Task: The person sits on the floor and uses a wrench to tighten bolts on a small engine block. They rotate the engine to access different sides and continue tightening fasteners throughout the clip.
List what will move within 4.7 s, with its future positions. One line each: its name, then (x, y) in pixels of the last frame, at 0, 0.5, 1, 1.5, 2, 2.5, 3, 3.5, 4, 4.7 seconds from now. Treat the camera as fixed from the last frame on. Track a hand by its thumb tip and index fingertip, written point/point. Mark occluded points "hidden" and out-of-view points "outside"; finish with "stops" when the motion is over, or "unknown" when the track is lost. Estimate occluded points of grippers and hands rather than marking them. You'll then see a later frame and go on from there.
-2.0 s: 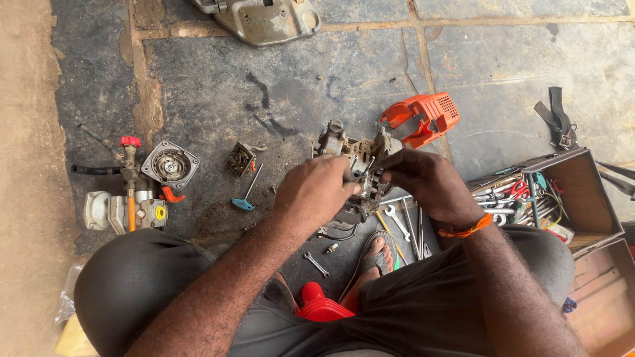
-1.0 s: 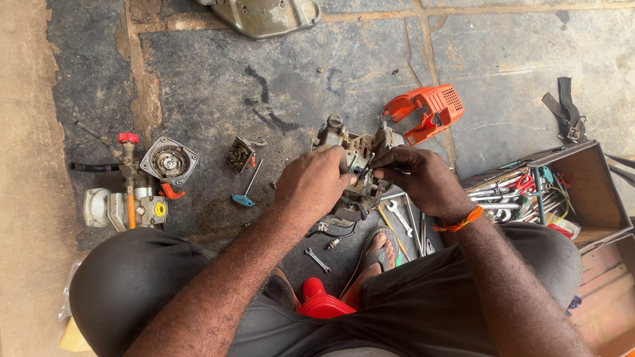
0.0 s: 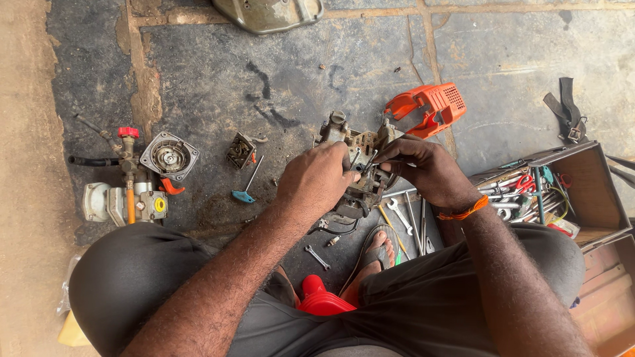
small steel wrench: (389, 164) (392, 162) (390, 165) (389, 165) (391, 163) (388, 167) (392, 177) (371, 188) (354, 180) (362, 166)
left hand: (358, 178)/(341, 169) (358, 178)/(341, 167) (359, 175)/(341, 164) (360, 176)/(341, 161) (361, 175)/(341, 160) (361, 176)/(340, 160) (355, 180)/(340, 162) (361, 185)/(333, 182) (357, 181)/(344, 188) (343, 166)/(332, 160)
right hand: (383, 170)/(378, 164) (382, 171)/(378, 164) (384, 175)/(379, 166) (382, 170)/(379, 163) (380, 169)/(382, 161) (386, 178)/(382, 168) (393, 186)/(398, 172) (371, 209)/(373, 179) (346, 197)/(357, 131) (368, 177)/(369, 162)

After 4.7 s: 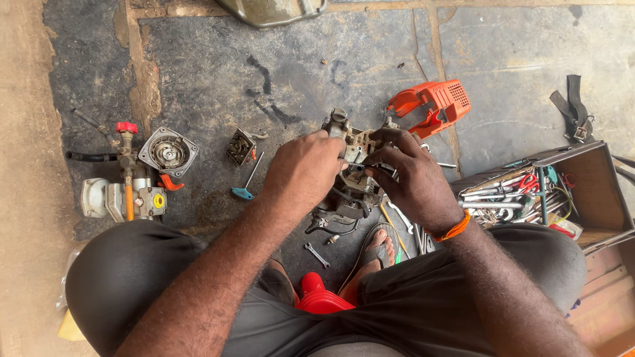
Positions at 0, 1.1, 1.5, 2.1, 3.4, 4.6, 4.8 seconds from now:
small steel wrench: (363, 166) (389, 167) (386, 166) (390, 169) (346, 163) (390, 165) (389, 166)
left hand: (344, 165)/(333, 159) (368, 162)/(353, 163) (367, 159)/(354, 157) (356, 179)/(341, 155) (353, 170)/(337, 154) (364, 186)/(346, 180) (350, 172)/(335, 156)
right hand: (369, 177)/(370, 162) (391, 177)/(385, 167) (384, 172)/(379, 164) (386, 178)/(385, 161) (351, 173)/(361, 138) (390, 173)/(385, 169) (384, 173)/(381, 168)

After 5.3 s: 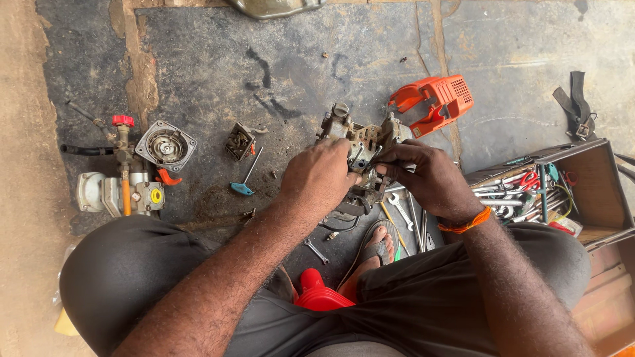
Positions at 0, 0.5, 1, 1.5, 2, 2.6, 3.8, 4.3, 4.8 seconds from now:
small steel wrench: (389, 164) (390, 174) (368, 185) (355, 163) (366, 163) (393, 173) (390, 162) (393, 167) (384, 178)
left hand: (356, 181)/(341, 155) (363, 184)/(345, 154) (351, 177)/(349, 154) (351, 158)/(340, 153) (346, 161)/(338, 163) (393, 191)/(380, 187) (355, 180)/(348, 155) (359, 180)/(351, 149) (366, 188)/(352, 150)
right hand: (379, 172)/(378, 167) (391, 182)/(400, 167) (365, 202)/(367, 180) (350, 166)/(365, 122) (368, 172)/(369, 156) (398, 164)/(386, 162) (378, 171)/(379, 165) (383, 174)/(385, 164) (388, 203)/(397, 185)

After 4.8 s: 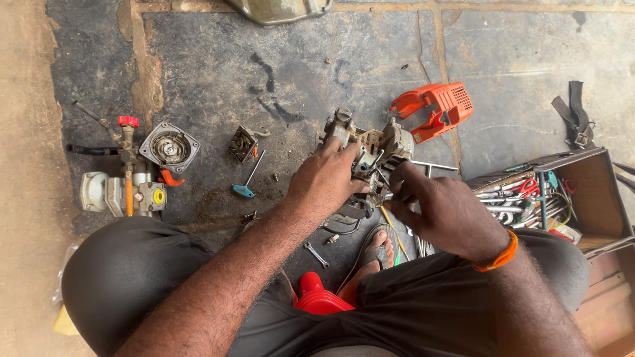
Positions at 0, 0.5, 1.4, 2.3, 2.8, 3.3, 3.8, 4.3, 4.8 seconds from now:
small steel wrench: (385, 181) (372, 184) (357, 168) (398, 177) (400, 169) (392, 167) (391, 167) (394, 170) (389, 177)
left hand: (367, 191)/(354, 154) (342, 187)/(350, 158) (346, 184)/(342, 163) (402, 194)/(394, 193) (354, 173)/(338, 152) (362, 195)/(349, 159) (367, 198)/(353, 154) (372, 201)/(354, 153) (373, 200)/(352, 144)
right hand: (389, 206)/(398, 189) (367, 211)/(387, 137) (367, 176)/(376, 150) (405, 168)/(394, 168) (399, 176)/(395, 166) (390, 174)/(387, 166) (388, 172)/(384, 163) (391, 177)/(386, 166) (395, 189)/(405, 172)

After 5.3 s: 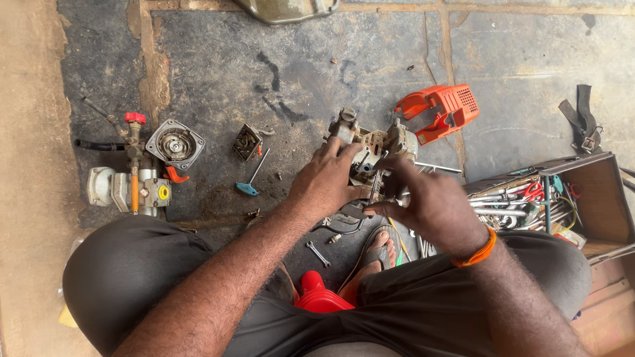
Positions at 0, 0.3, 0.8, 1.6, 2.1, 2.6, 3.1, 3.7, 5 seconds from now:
small steel wrench: (376, 185) (373, 182) (356, 167) (367, 159) (385, 182) (396, 167) (391, 169) (392, 169) (381, 189)
left hand: (370, 198)/(357, 144) (370, 199)/(348, 132) (373, 195)/(341, 120) (377, 200)/(351, 141) (375, 200)/(351, 142) (375, 200)/(350, 143) (376, 200)/(350, 143) (376, 200)/(350, 143) (375, 197)/(361, 152)
right hand: (374, 211)/(377, 166) (363, 210)/(372, 138) (333, 167)/(368, 152) (378, 166)/(378, 153) (397, 185)/(388, 171) (386, 175)/(383, 164) (379, 177)/(379, 166) (381, 176)/(381, 166) (376, 198)/(385, 185)

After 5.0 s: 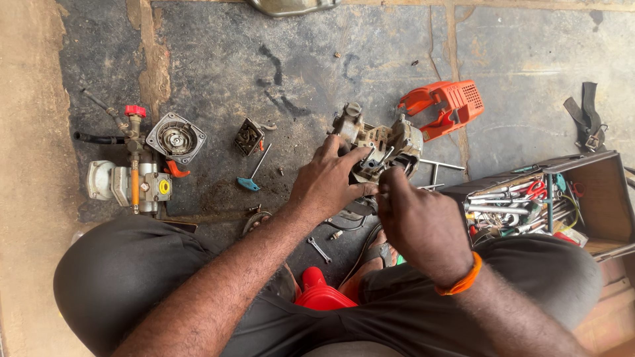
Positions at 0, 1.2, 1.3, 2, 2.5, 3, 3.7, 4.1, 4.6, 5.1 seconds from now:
small steel wrench: (385, 186) (372, 170) (368, 169) (360, 157) (366, 162) (369, 165) (402, 180) (404, 168) stops
left hand: (378, 194)/(365, 148) (372, 191)/(355, 141) stops
right hand: (380, 195)/(390, 182) (352, 197)/(375, 151) (346, 190)/(375, 154) (337, 167)/(372, 140) (374, 173)/(377, 158) (380, 174)/(379, 158) (416, 161)/(401, 156) (398, 176)/(394, 167) (390, 171)/(389, 164) (390, 173)/(390, 165)

